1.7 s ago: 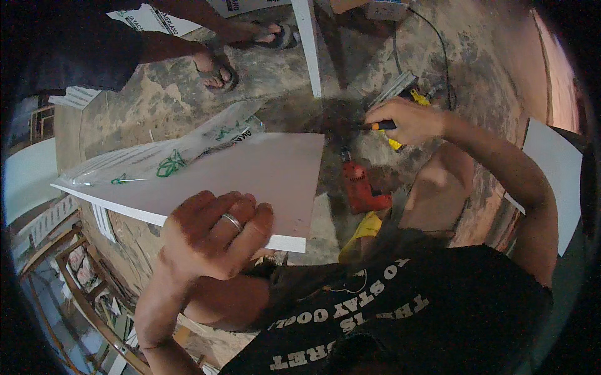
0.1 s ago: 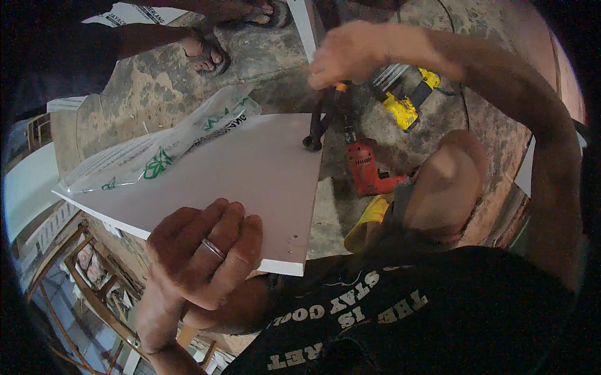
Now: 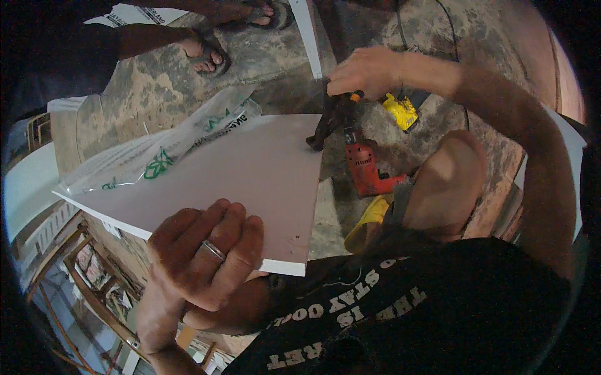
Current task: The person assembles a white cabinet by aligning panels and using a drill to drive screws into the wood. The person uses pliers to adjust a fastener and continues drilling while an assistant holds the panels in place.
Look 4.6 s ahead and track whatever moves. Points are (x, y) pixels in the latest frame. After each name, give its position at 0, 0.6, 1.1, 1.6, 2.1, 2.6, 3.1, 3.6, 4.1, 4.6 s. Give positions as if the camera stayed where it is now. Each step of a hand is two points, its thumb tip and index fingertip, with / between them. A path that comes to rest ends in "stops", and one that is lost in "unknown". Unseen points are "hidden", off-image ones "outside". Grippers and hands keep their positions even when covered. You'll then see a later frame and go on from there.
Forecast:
white panel with peeling plastic film: (218, 176) (225, 164) (222, 168) (227, 166) (238, 157) (239, 155) (245, 154) (249, 150) (241, 149) (203, 150)
black pincer pliers with orange-trimmed handles: (336, 109) (353, 111) (335, 103) (328, 105) (336, 104) (354, 106) (362, 114) (348, 103) (361, 93) (353, 103)
left hand: (227, 238)/(248, 227) (232, 241)/(250, 228) (238, 248)/(253, 228) (236, 241)/(251, 225) (245, 232)/(248, 223) (253, 245)/(243, 223) (262, 252)/(246, 224) (239, 234)/(246, 219) (264, 241)/(250, 208) (264, 213)/(244, 184)
right hand: (358, 92)/(334, 91) (370, 131)/(368, 123) (373, 99)/(355, 98) (335, 76)/(325, 75) (348, 78)/(334, 77) (346, 123)/(347, 109) (378, 129)/(366, 117) (368, 102)/(349, 101) (373, 113)/(366, 101) (357, 122)/(348, 118)

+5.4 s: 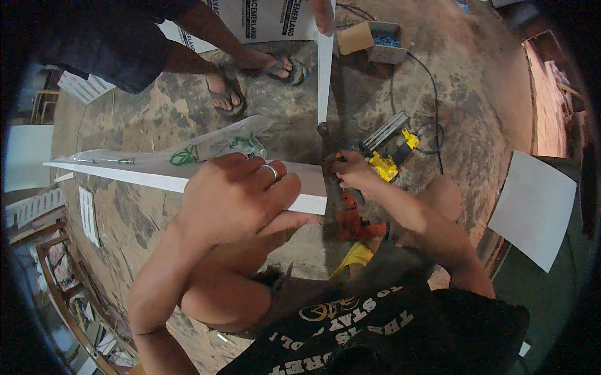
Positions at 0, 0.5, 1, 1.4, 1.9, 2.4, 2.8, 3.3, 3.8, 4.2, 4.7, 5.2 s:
white panel with peeling plastic film: (188, 172) (183, 173) (180, 174) (178, 173) (178, 174) (175, 176) (175, 177) (177, 170) (225, 176) (223, 186) (229, 187) (229, 197)
black pincer pliers with orange-trimmed handles: (335, 155) (332, 157) (337, 162) (335, 158) (333, 156) (334, 155) (331, 155) (354, 167) (359, 158) stops
left hand: (305, 217)/(277, 191) (307, 211)/(275, 189) (310, 214)/(274, 190) (292, 211)/(271, 180) (298, 210)/(265, 183) (297, 213)/(266, 185) (297, 213)/(263, 187) (283, 207)/(271, 180) (212, 216)/(223, 209) (217, 228)/(227, 225) (214, 235)/(226, 226) (216, 238)/(228, 228)
right hand: (332, 166)/(327, 167) (326, 166)/(336, 159) (333, 170)/(331, 158) (332, 174)/(329, 161) (329, 170)/(320, 158) (319, 159)/(321, 160) (317, 160)/(323, 155) (345, 170)/(352, 157) (321, 187)/(321, 171) (333, 188)/(322, 172) (342, 195)/(320, 184) (352, 245)/(310, 238)

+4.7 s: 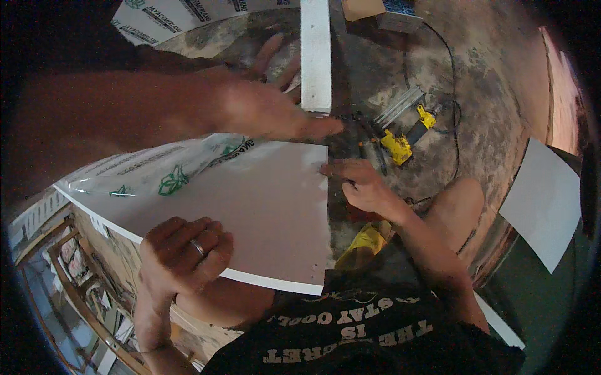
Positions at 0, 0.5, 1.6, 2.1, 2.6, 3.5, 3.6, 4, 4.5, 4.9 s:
white panel with peeling plastic film: (221, 197) (224, 205) (226, 200) (228, 200) (222, 189) (194, 176) (194, 174) (238, 173) (234, 175) (219, 155)
left hand: (212, 250)/(222, 244) (214, 251)/(224, 244) (216, 250)/(222, 248) (218, 245)/(221, 245) (223, 237)/(223, 230) (233, 221)/(222, 221) (231, 222)/(221, 221) (218, 232)/(212, 223) (204, 216)/(202, 207) (225, 203)/(198, 179)
right hand: (350, 185)/(325, 174) (358, 254)/(312, 252) (351, 217)/(322, 202) (344, 163)/(326, 150) (361, 151)/(352, 134) (429, 307)/(433, 290) (428, 312)/(432, 297) (389, 182)/(384, 151) (333, 181)/(336, 155) (342, 166)/(341, 157)

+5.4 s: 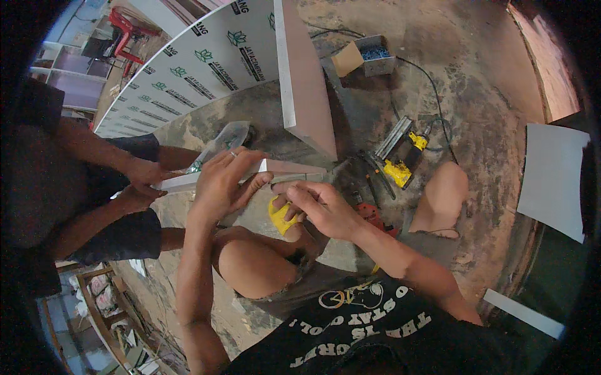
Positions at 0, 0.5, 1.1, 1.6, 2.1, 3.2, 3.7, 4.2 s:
white panel with peeling plastic film: (239, 173) (233, 168) (224, 167) (222, 170) (219, 161) (230, 162) stops
red corded electric drill: (372, 217) (372, 217) (372, 217) (372, 217) (361, 225) (331, 267) (264, 263) (235, 256)
left hand: (268, 177)/(260, 159) (255, 145)/(263, 142) (254, 140)/(258, 115) (278, 145)/(276, 120) (285, 153)/(288, 126) (355, 193)/(367, 185) (327, 204)/(327, 196) (309, 207)/(317, 188)
right hand: (291, 190)/(275, 193) (271, 167)/(263, 172) (327, 192)/(327, 181) (379, 214)/(383, 199) (384, 245)/(389, 219) (380, 298)/(393, 273) (352, 278)/(355, 263) (361, 273)/(355, 263)

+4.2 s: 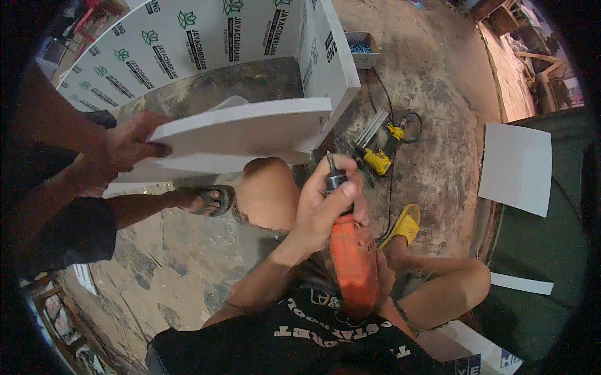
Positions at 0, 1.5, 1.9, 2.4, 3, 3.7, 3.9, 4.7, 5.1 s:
red corded electric drill: (352, 253) (305, 230) (315, 223) (308, 225) (336, 234) (356, 237) (371, 230) (344, 227) (340, 224)
left hand: (350, 186)/(352, 166) (336, 156)/(336, 125) (337, 147)/(336, 117) (311, 137)/(334, 116) (299, 134)/(337, 120) (323, 133)/(332, 136) (308, 123)/(314, 132) (297, 166)/(309, 164) (302, 165)/(311, 157)
right hand: (364, 261)/(354, 252) (375, 242)/(354, 228) (368, 241)/(345, 230) (364, 241)/(339, 230) (373, 247)/(354, 235) (351, 270)/(363, 243) (337, 271)/(363, 236) (329, 265)/(343, 226) (326, 263)/(342, 226)

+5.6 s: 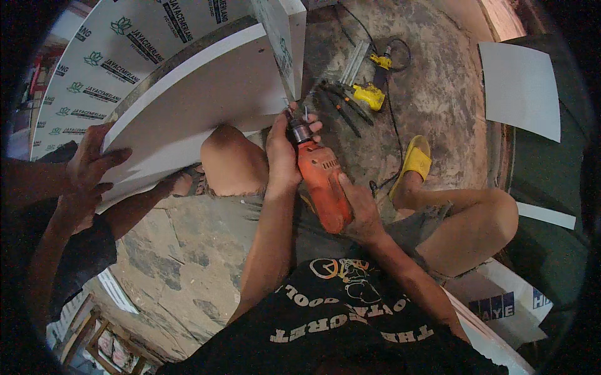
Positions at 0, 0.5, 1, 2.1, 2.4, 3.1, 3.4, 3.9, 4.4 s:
red corded electric drill: (322, 181) (326, 184) (323, 178) (310, 171) (304, 170) (314, 169) (315, 166) (310, 163) (324, 172)
left hand: (280, 115)/(293, 105) (281, 111)/(294, 110) (310, 129)/(309, 134) (290, 121)/(285, 121) (288, 120)/(286, 121) (295, 118)/(295, 122) (300, 117)/(291, 114) (303, 123)/(292, 118) (317, 128)/(309, 122)
right hand: (332, 214)/(344, 174) (336, 218)/(348, 180) (343, 198)/(333, 168) (329, 188)/(318, 163) (329, 186)/(315, 164) (329, 187)/(319, 164) (329, 178)/(317, 160) (326, 182)/(313, 159) (342, 188)/(330, 167)

